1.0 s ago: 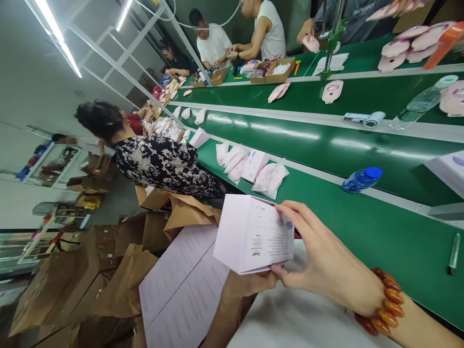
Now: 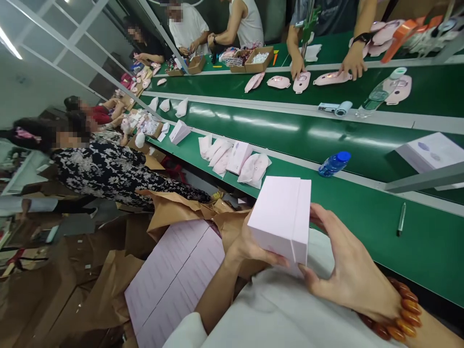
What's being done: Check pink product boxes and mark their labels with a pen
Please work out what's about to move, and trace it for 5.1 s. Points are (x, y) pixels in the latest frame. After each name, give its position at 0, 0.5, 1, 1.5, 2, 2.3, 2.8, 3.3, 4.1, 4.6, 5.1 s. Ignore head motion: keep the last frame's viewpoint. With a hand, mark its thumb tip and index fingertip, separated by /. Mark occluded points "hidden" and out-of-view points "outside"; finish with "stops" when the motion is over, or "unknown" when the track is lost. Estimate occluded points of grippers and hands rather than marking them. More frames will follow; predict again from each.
pink product box with printed label: (281, 222) (290, 221) (314, 224) (321, 225) (328, 227) (328, 237) (331, 239) (332, 231) (331, 230) (298, 188) (286, 181)
clear pen with black cap: (401, 218) (401, 218) (401, 218) (413, 212) (391, 207) outside outside outside outside (385, 215) hidden
left hand: (295, 272)/(283, 226) (287, 242)/(285, 210) (298, 236)/(300, 214) unknown
right hand: (300, 255)/(305, 204) (301, 258)/(312, 200) (331, 262)/(327, 203) (410, 191)/(388, 185) (386, 205)/(381, 206) (421, 198)/(397, 211) (376, 230)/(418, 257) (369, 221)/(411, 250) (382, 216)/(408, 240) (365, 195)/(362, 203) unknown

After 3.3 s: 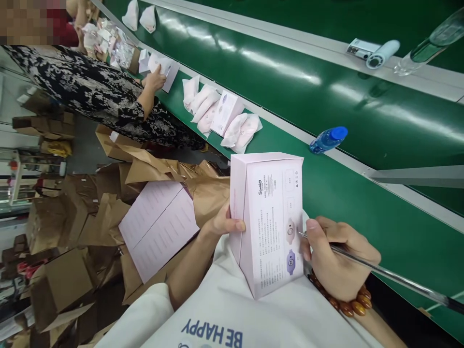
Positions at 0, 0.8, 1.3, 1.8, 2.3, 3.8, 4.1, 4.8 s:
pink product box with printed label: (267, 223) (270, 220) (272, 164) (261, 155) stops
pink product box with printed label: hidden hidden hidden hidden (191, 214) (214, 211) (215, 207) (206, 200)
clear pen with black cap: (378, 271) (381, 271) (347, 203) hidden hidden (320, 208) stops
left hand: (244, 228)/(262, 201) (245, 222)/(263, 197) (263, 152)/(268, 153) (256, 134)/(254, 130) (197, 215)/(187, 207) (225, 250)/(225, 206) (225, 250)/(226, 196) (201, 218)/(179, 182)
right hand: (306, 222)/(325, 259) (319, 221)/(329, 249) (336, 182)/(332, 188) unknown

